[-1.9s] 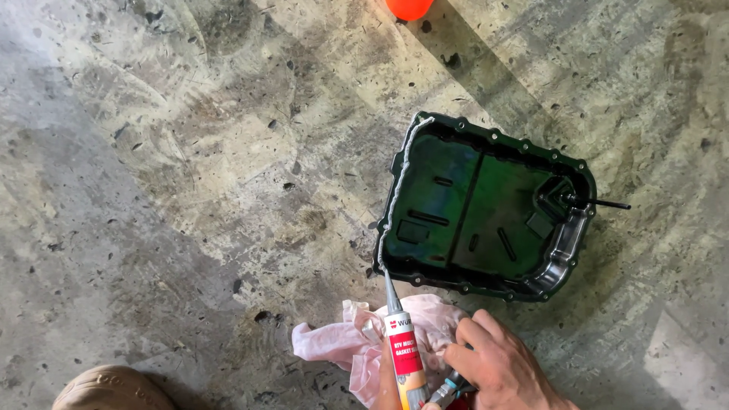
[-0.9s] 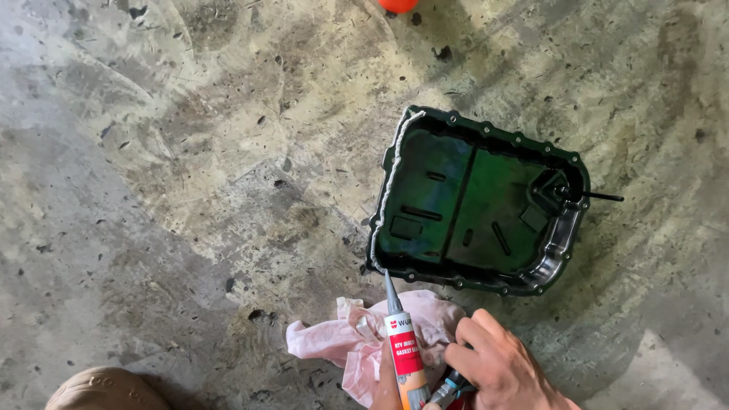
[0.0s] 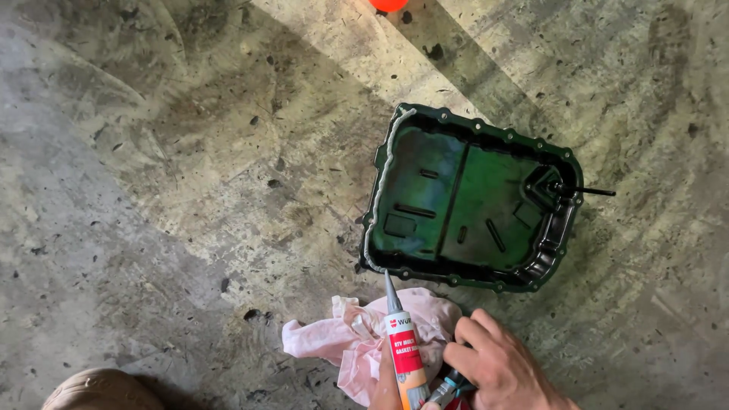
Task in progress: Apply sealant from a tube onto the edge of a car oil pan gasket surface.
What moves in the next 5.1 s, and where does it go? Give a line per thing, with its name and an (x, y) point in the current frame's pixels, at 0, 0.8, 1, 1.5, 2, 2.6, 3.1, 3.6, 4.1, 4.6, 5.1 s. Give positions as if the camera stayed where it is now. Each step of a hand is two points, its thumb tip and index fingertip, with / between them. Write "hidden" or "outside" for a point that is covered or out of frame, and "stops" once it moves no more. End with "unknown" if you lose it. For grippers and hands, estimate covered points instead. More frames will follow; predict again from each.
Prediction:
red and white sealant tube: (404, 350) (407, 350) (406, 351) (409, 353) (412, 353) (413, 354) (413, 355) (416, 357) (419, 358) stops
teal-handled pliers: (448, 388) (450, 388) (450, 389) (454, 390) (455, 390) (455, 392) (456, 393) (458, 396) (460, 397) stops
left hand: (437, 402)/(393, 332) (437, 405)/(390, 335) (437, 406)/(392, 335) (440, 409)/(397, 337) outside/(402, 334) outside/(399, 337) (445, 409)/(399, 339) outside/(403, 338) outside/(402, 340) stops
right hand: (465, 373)/(466, 364) (473, 372)/(468, 363) (475, 375)/(467, 366) (474, 377)/(470, 367) (477, 383)/(470, 368) (481, 385)/(469, 368) (483, 384)/(472, 370) (481, 386)/(473, 373) (483, 389)/(477, 376) stops

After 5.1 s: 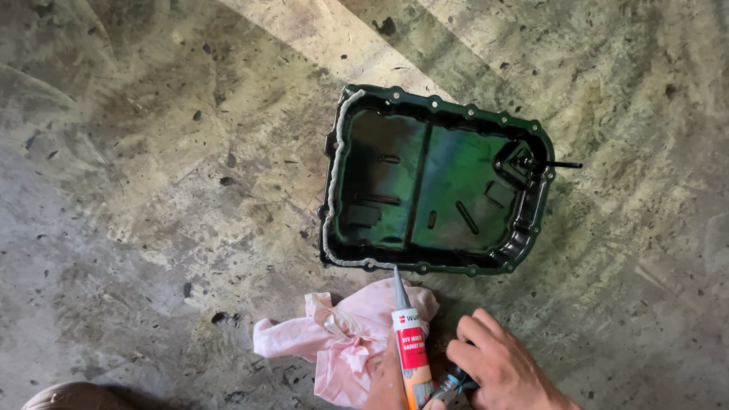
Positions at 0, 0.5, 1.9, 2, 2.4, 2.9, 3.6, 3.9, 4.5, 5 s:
red and white sealant tube: (411, 346) (412, 346) (417, 345) (416, 346) (418, 344) (422, 343) (423, 344) (424, 345) (426, 344) (430, 343)
left hand: (440, 400)/(392, 328) (442, 401)/(393, 329) (446, 403)/(397, 329) (446, 404)/(397, 329) (446, 402)/(397, 329) (450, 397)/(404, 326) (453, 400)/(408, 326) (451, 400)/(409, 328) (453, 398)/(408, 326) (456, 399)/(410, 321)
right hand: (475, 377)/(470, 362) (476, 379)/(468, 362) (478, 382)/(474, 363) (478, 382)/(475, 363) (479, 380)/(475, 361) (479, 381)/(476, 360) (481, 384)/(480, 365) (486, 384)/(482, 365) stops

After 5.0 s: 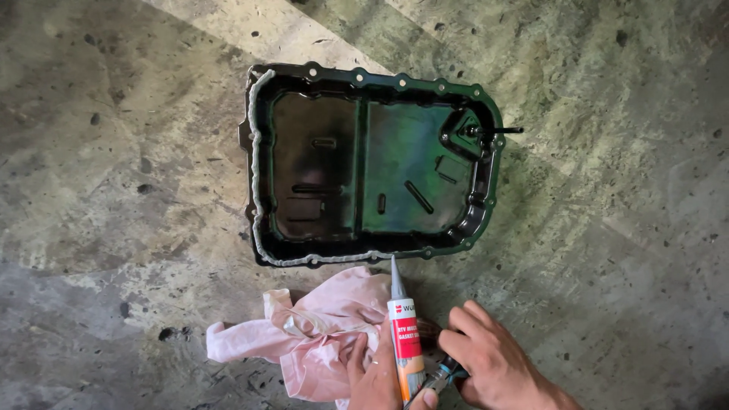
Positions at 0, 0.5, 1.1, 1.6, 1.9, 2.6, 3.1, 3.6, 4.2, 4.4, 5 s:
red and white sealant tube: (407, 337) (409, 337) (413, 338) (414, 339) (417, 340) (420, 339) stops
teal-handled pliers: (442, 372) (444, 372) (448, 374) (448, 374) (451, 375) (453, 375) stops
left hand: (438, 391)/(385, 318) (437, 390)/(388, 320) (441, 388)/(393, 319) (442, 391)/(399, 321) (444, 392)/(401, 322) (446, 391)/(411, 323) stops

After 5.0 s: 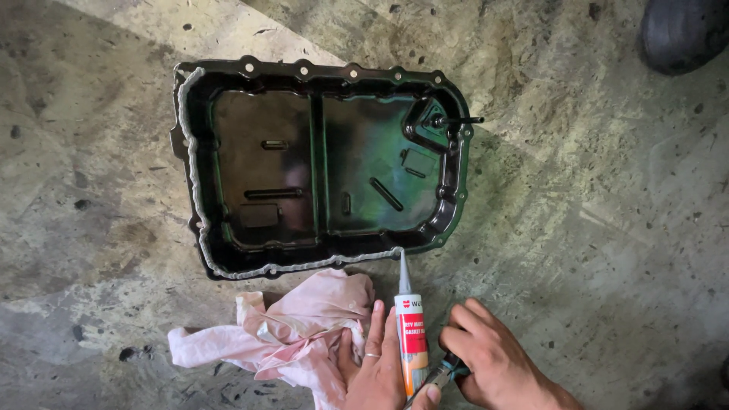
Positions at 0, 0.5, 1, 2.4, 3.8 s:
left hand: (437, 387)/(396, 315) (439, 388)/(397, 315) (440, 387)/(399, 315) (440, 388)/(405, 315) (444, 386)/(414, 314)

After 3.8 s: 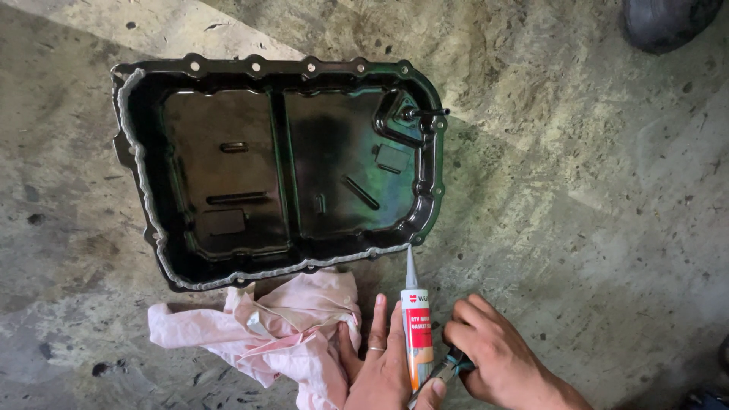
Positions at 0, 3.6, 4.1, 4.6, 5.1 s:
red and white sealant tube: (418, 329) hidden (390, 328) (375, 336) (362, 334)

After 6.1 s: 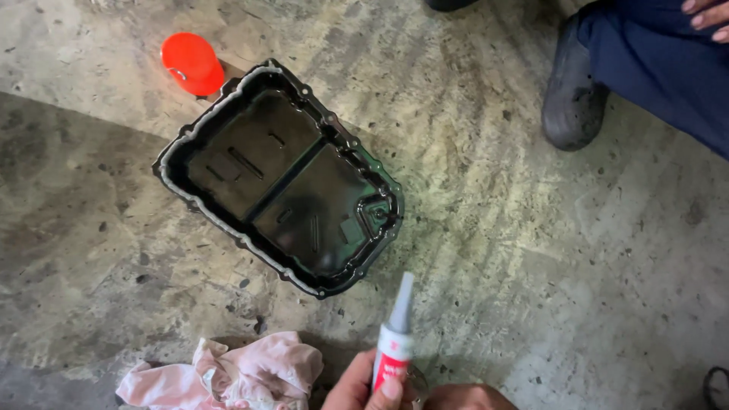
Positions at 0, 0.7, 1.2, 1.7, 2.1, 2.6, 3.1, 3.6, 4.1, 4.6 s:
red and white sealant tube: (392, 367) (434, 362) (389, 350) (384, 346) stops
left hand: (397, 383)/(402, 368) (422, 373)/(400, 361) (420, 371)/(392, 346) (417, 364)/(388, 350) stops
right hand: (604, 257)/(594, 260) (518, 347)/(519, 344) (429, 362)/(429, 347) (424, 357)/(424, 340) (427, 356)/(424, 338) (421, 356)/(422, 339) (424, 357)/(423, 340) (423, 359)/(423, 343) (423, 363)/(424, 345) (431, 361)/(423, 347)

